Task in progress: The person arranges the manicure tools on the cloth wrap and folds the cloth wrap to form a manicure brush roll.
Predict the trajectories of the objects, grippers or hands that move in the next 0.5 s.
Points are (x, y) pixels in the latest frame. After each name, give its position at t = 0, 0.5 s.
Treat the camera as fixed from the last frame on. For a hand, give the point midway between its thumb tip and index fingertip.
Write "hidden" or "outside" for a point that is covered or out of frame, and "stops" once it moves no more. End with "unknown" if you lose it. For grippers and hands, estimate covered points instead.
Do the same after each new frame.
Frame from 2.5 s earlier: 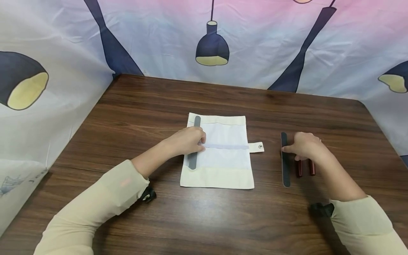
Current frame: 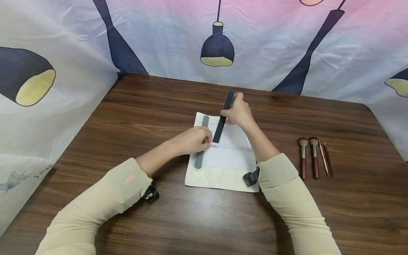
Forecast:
black nail file: (223, 117) (219, 129)

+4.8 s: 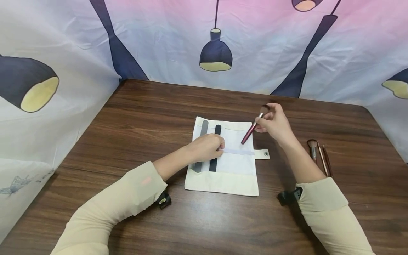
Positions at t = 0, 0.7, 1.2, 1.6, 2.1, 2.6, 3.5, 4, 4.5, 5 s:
red-handled brush: (255, 125) (233, 128) (229, 137) (227, 143) (226, 149) (226, 152) stops
red-handled brush: (314, 157) (314, 157) (314, 157) (314, 157) (314, 157) (314, 157) (314, 157) (314, 160) (312, 158) (287, 137)
right hand: (257, 111) (232, 114) (225, 122) (223, 130) (222, 136) (222, 138) (307, 141) (309, 145) (308, 142) (285, 121)

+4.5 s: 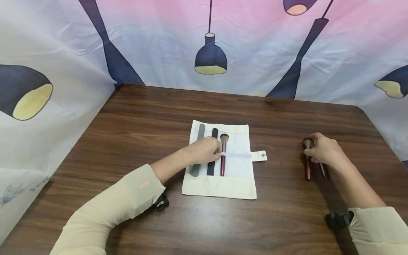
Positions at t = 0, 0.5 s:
red-handled brush: (308, 159) (282, 139)
right hand: (303, 144) (280, 123)

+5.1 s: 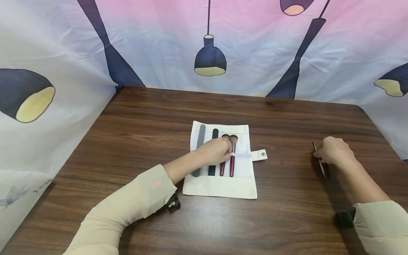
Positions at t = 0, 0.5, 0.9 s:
silver cuticle pusher: hidden (309, 153) (277, 131)

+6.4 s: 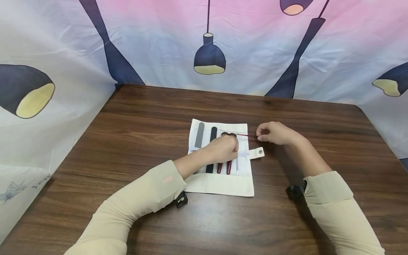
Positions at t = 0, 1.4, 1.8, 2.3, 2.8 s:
thin red cuticle tool: (246, 135) (245, 149) (245, 157) stops
left hand: (230, 154) (233, 156) (233, 156) (222, 133) unknown
right hand: (254, 137) (241, 140) (240, 147) (249, 137) unknown

